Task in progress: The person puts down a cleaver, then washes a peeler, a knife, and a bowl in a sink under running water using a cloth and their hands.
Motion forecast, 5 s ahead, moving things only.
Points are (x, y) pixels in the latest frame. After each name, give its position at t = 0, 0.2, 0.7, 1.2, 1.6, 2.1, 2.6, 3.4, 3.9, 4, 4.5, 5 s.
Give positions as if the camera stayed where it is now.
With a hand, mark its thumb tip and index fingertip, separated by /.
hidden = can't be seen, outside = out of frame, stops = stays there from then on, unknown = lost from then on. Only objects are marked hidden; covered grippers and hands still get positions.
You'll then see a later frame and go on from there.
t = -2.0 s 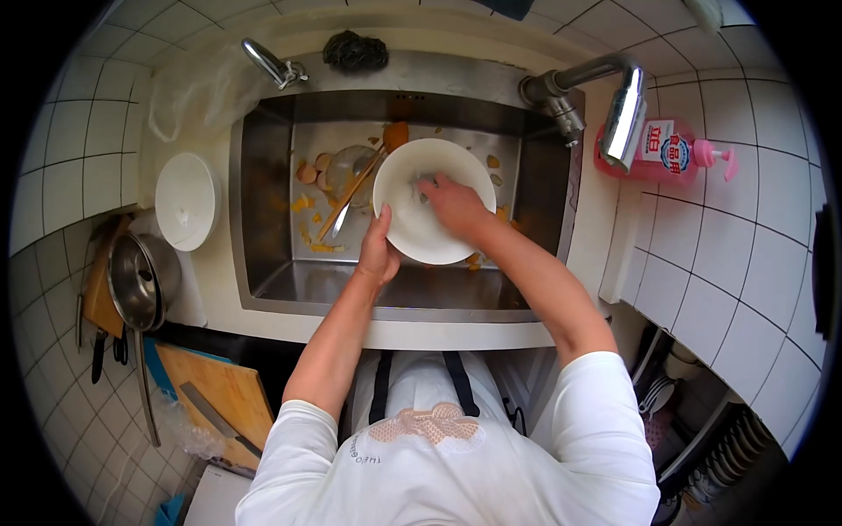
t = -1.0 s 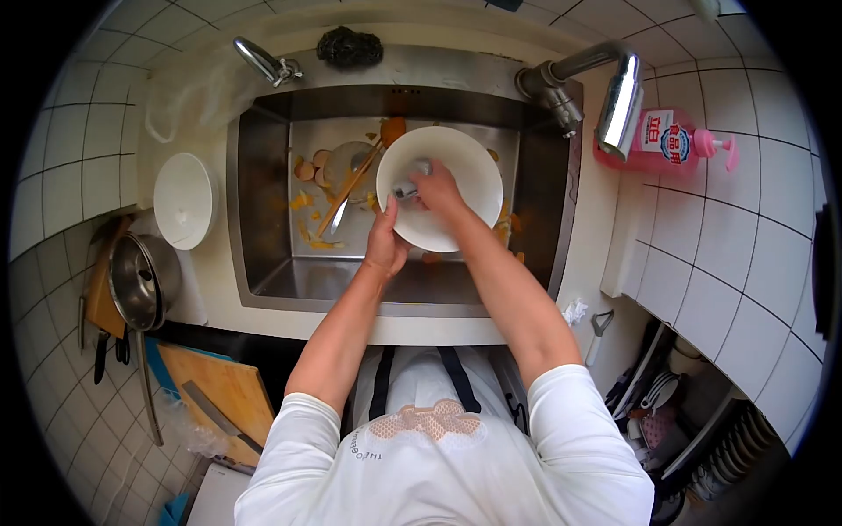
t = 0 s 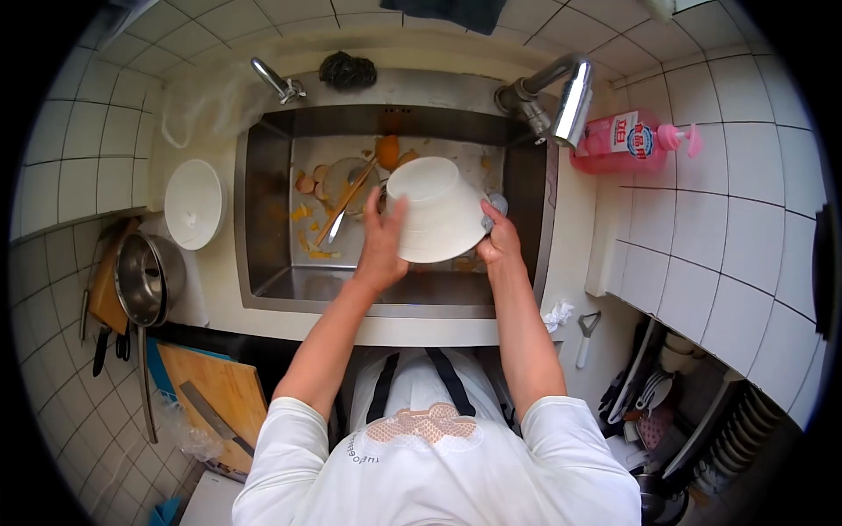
large white bowl: (435, 210) (435, 209) (443, 207) (472, 204) (478, 196) (478, 200) (479, 203) (495, 190) (467, 221) (465, 213) (466, 206) (456, 192)
small grey dishcloth: (495, 209) (504, 216) (540, 152) (547, 150) (552, 148) (545, 173) hidden hidden hidden hidden hidden (462, 169)
chrome faucet handle: (541, 128) (539, 131) (535, 139) (536, 146) (540, 147) hidden hidden hidden hidden hidden hidden hidden
left hand: (405, 244)/(407, 198) (374, 220)/(394, 207) (408, 207)/(421, 192) (468, 213)/(467, 207) (475, 202)/(473, 198) unknown
right hand: (481, 201)/(475, 195) (495, 211)/(483, 199) (544, 135)/(543, 135) (541, 130)/(542, 135) (542, 132)/(544, 136) (541, 158)/(540, 156) (478, 158)/(471, 139) (449, 190)/(452, 186) (450, 170)/(450, 172) (454, 159)/(452, 161) (456, 137)/(458, 140) (464, 166)/(463, 152)

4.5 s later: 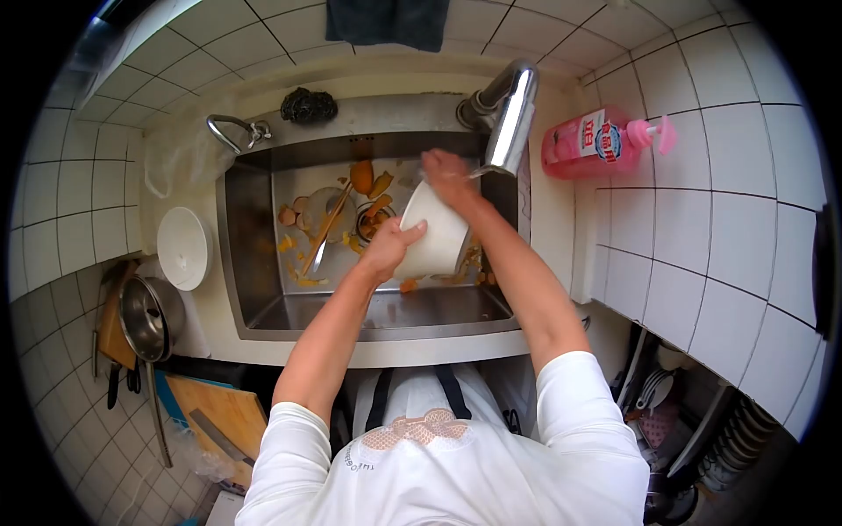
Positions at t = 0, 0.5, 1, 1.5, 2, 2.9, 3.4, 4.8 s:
large white bowl: (433, 230) (423, 216) (423, 202) (431, 199) (417, 213) (402, 238) (380, 247) (389, 266)
left hand: (424, 220)/(433, 227) (389, 195)/(420, 197) (381, 190)/(410, 183) (383, 190)/(415, 180) unknown
right hand: (419, 160)/(424, 161) (426, 190)/(424, 177) (508, 171)/(503, 169) (460, 212)/(471, 182) (442, 230)/(446, 194) (432, 230)/(433, 210) (397, 246)/(410, 216) (379, 285)/(432, 225)

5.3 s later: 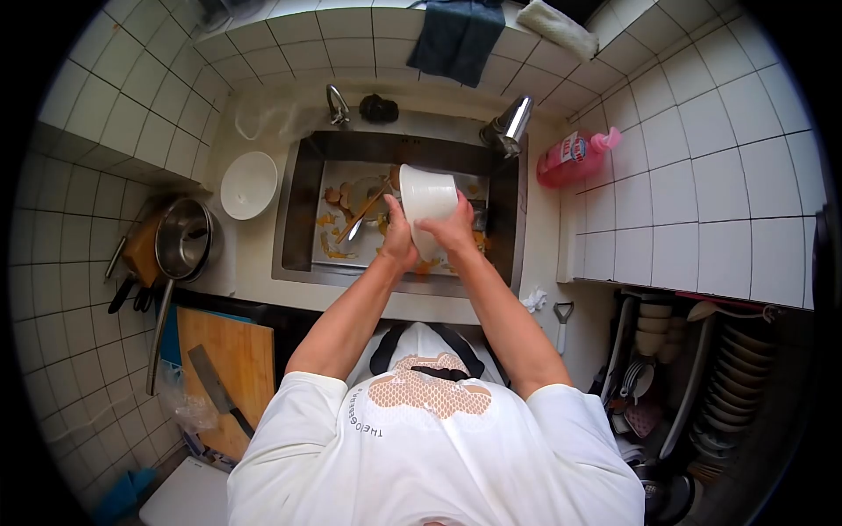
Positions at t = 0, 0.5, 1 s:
large white bowl: (429, 205) (426, 213) (428, 223)
left hand: (387, 195)/(435, 190) (424, 220)/(429, 206) (408, 235)/(404, 230)
right hand: (416, 221)/(457, 189) (425, 200)/(417, 162) (441, 194)/(448, 198)

